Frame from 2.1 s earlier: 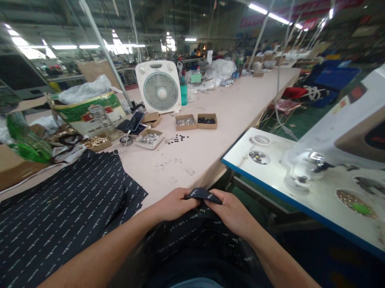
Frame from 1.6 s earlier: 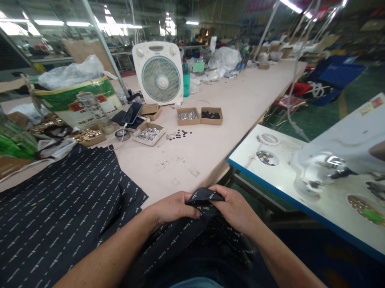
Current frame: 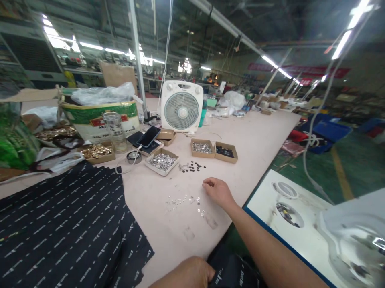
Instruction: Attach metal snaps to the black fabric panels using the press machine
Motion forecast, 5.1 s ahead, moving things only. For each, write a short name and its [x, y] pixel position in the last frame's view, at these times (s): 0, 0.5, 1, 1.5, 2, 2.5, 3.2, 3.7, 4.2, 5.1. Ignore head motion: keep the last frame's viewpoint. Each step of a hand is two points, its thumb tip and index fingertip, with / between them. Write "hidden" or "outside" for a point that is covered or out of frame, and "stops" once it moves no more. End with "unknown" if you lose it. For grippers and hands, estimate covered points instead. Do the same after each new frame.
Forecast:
black printed fabric panel: [232, 270] [234, 275] [236, 281] outside outside outside outside outside outside outside
small metal snap: hidden [198, 167] [206, 187] outside outside outside hidden hidden hidden hidden
right hand: [205, 184]/[202, 184] [200, 168]/[199, 171] [209, 180]/[208, 183] outside outside outside unknown

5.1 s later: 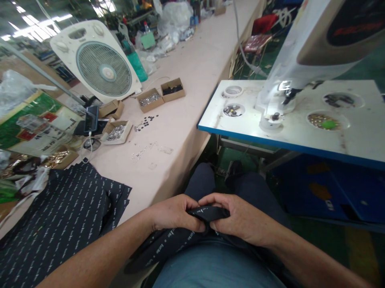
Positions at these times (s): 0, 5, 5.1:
black printed fabric panel: [199, 232] [259, 169] [265, 175]
left hand: [205, 231]/[202, 229] [264, 183]/[247, 182] [279, 174]/[259, 173]
right hand: [213, 226]/[198, 210] [265, 184]/[256, 152] [267, 177]/[260, 164]

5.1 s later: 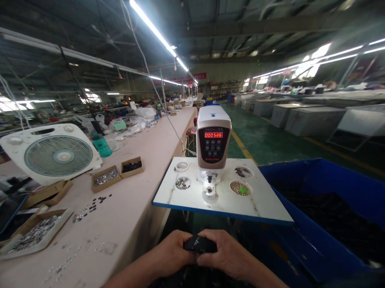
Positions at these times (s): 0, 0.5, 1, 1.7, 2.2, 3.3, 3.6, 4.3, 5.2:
black printed fabric panel: [199, 264] [202, 233] [207, 216] [209, 218] [209, 219] hidden hidden hidden hidden
left hand: [205, 263]/[195, 262] [210, 206]/[208, 209] [208, 189]/[207, 192] [208, 186]/[204, 189] [207, 186]/[204, 188] unknown
right hand: [200, 267]/[195, 249] [211, 201]/[209, 203] [211, 184]/[213, 188] [211, 183]/[212, 187] [213, 184]/[211, 184] unknown

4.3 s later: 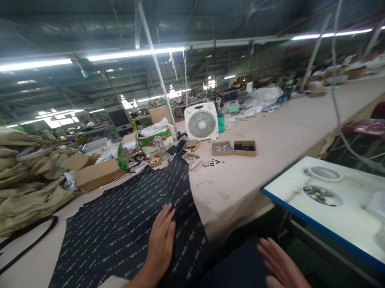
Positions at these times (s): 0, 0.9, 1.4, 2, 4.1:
black printed fabric panel: [132, 228] [241, 268] [221, 270] [227, 257] [233, 238]
left hand: [172, 224]/[175, 209] [230, 221]/[233, 227] [233, 256]/[235, 242] [234, 238]/[235, 243] [225, 261]/[231, 255]
right hand: [260, 262]/[258, 237] [312, 254]/[325, 241] [248, 239]/[248, 247] [246, 226]/[241, 227] [231, 198]/[232, 200]

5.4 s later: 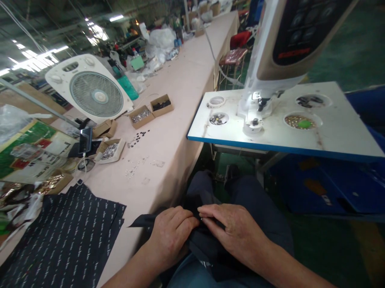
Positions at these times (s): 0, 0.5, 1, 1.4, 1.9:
black printed fabric panel: [202, 244] [202, 244] [201, 224] [200, 228] [201, 233]
left hand: [192, 229]/[199, 224] [192, 227]/[199, 224] [190, 225]/[198, 221] [205, 233]/[199, 230] [204, 239]/[197, 234]
right hand: [204, 218]/[195, 214] [208, 221]/[195, 216] [209, 235]/[191, 208] [210, 226]/[193, 205] [210, 230]/[196, 210]

